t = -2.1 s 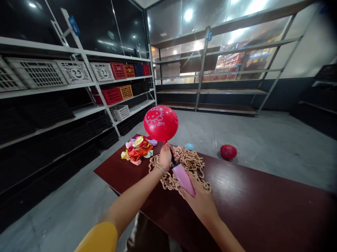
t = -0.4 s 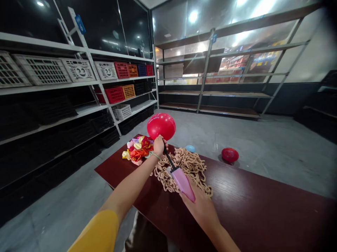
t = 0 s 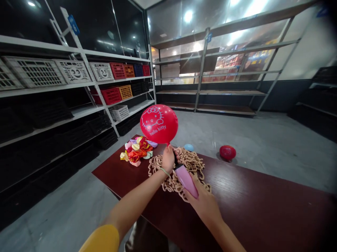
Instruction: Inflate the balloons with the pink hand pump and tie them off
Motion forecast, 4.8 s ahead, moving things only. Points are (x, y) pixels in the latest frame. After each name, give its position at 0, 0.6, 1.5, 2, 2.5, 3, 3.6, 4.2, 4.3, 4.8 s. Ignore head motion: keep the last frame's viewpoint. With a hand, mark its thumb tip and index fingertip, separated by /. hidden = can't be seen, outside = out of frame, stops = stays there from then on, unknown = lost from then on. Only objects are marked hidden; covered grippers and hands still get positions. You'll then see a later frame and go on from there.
red Hello Kitty balloon: (159, 124) (153, 127) (146, 131) (186, 134) (207, 137) (201, 139) (217, 144) (212, 141) (204, 135) (151, 136)
pink hand pump: (185, 178) (188, 178) (196, 172) (195, 171) (197, 173) stops
right hand: (188, 188)/(189, 172) (190, 188)/(192, 171) (203, 179)/(200, 168) (205, 178)/(205, 164) (198, 162)/(187, 145) (191, 160)/(180, 147) (194, 158)/(182, 153) (189, 159)/(175, 152) (184, 158)/(170, 151) (180, 182)/(179, 178)

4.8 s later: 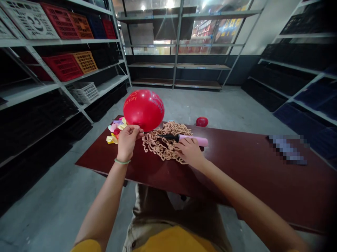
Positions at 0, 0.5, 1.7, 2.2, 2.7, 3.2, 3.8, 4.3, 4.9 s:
red Hello Kitty balloon: (144, 111) (150, 118) (205, 117) (205, 151) (207, 162) (196, 154) (205, 111) (186, 82) (208, 117)
pink hand pump: (190, 140) (187, 140) (212, 144) stops
short beige cord: hidden hidden (168, 73) (183, 110) (185, 113) (184, 113) (184, 111) (187, 111) (192, 115)
left hand: (140, 126)/(139, 128) (141, 127)/(140, 128) (182, 124)/(182, 126) (175, 120)/(175, 123) (179, 123)/(178, 126) (177, 119)/(177, 121) (178, 105)/(178, 108) (184, 105)/(183, 107) (184, 115)/(182, 117)
right hand: (176, 150)/(175, 148) (188, 132)/(185, 136) (180, 38)/(178, 55) (188, 106)/(184, 111) (192, 107)/(188, 112) (195, 108)/(188, 111) (200, 109)/(194, 110) (193, 115)/(191, 118) (207, 113)/(202, 113)

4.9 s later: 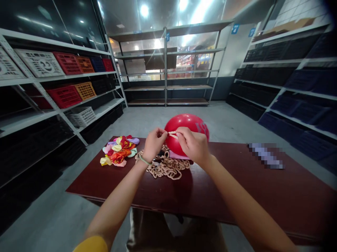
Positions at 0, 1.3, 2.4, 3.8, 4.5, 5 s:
red Hello Kitty balloon: (186, 134) (176, 139) (190, 172) (186, 149) (182, 144) (189, 153)
short beige cord: (172, 134) (177, 148) (173, 149) (177, 156) (176, 155) (175, 149)
left hand: (167, 133)/(166, 135) (176, 153)/(173, 160) (169, 149)/(170, 159) (177, 153)/(174, 156) (182, 158)/(175, 159) (179, 151)/(176, 153)
right hand: (181, 132)/(178, 131) (181, 139)/(178, 137) (166, 137)/(163, 135) (190, 158)/(186, 160) (182, 153)/(181, 155) (184, 153)/(183, 155)

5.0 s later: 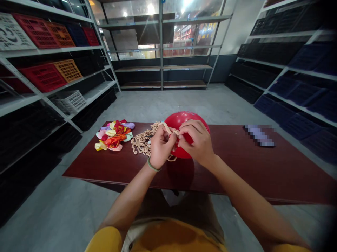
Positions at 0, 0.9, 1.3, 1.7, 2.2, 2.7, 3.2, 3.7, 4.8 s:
red Hello Kitty balloon: (186, 134) (179, 133) (184, 135) (180, 126) (165, 117) (165, 124) (169, 116) (171, 116) (178, 104)
short beige cord: (172, 131) (168, 135) (165, 135) (164, 133) (162, 133) (162, 134) (158, 124) (166, 136) hidden
left hand: (176, 132)/(172, 135) (171, 137)/(169, 135) (167, 135)/(165, 134) (164, 133)/(163, 134) (163, 135)/(164, 136) (163, 135)/(164, 139) (157, 126)/(157, 130) (170, 140)/(170, 144) (158, 124)/(151, 108)
right hand: (182, 135)/(180, 136) (176, 132)/(175, 135) (176, 130)/(176, 133) (179, 130)/(176, 131) (175, 131)/(168, 127) (177, 129)/(171, 128) (180, 124)/(190, 104) (197, 117)/(197, 109) (200, 107)/(205, 97)

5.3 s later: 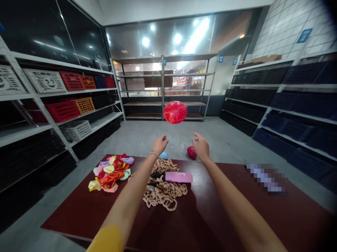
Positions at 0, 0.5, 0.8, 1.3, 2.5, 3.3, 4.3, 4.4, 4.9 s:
red Hello Kitty balloon: (175, 112) (169, 141) stops
pink hand pump: (175, 177) (175, 177) (175, 177) (175, 177) (175, 177) (175, 178) (167, 183) stops
lavender balloon: (129, 160) (129, 160) (129, 160) hidden (162, 178) (137, 166) (135, 166) (136, 166) (143, 160)
left hand: (168, 140)/(168, 136) (139, 163)/(142, 160) (112, 175)/(115, 174) (102, 180)/(106, 179) (163, 189)/(165, 192) (140, 164)/(140, 162) (139, 164)/(140, 160) (140, 164)/(141, 160) (145, 158)/(149, 159)
right hand: (192, 138)/(192, 133) (163, 154)/(161, 153) (136, 164)/(134, 163) unknown

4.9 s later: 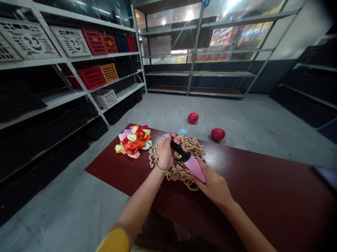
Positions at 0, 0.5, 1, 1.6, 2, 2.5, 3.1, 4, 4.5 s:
pink hand pump: (193, 167) (197, 167) (194, 168) (193, 173) (198, 171) (192, 175) (195, 174) (191, 170) (195, 169)
lavender balloon: (167, 136) (173, 136) (179, 109) (161, 95) (186, 108) (159, 112) (169, 113) (153, 108) (166, 119)
left hand: (170, 134)/(174, 136) (179, 130)/(183, 138) (181, 124)/(184, 132) (168, 106)/(172, 113) (194, 126)/(195, 133) (172, 115)/(175, 123) (186, 125)/(186, 134) (164, 118)/(166, 125) (177, 132)/(180, 140)
right hand: (196, 175)/(197, 157) (198, 175)/(201, 159) (195, 179)/(195, 162) (193, 180)/(193, 163) (196, 177)/(197, 164) (191, 182)/(189, 167) (194, 180)/(191, 166) (194, 180)/(196, 163) (197, 178)/(199, 162)

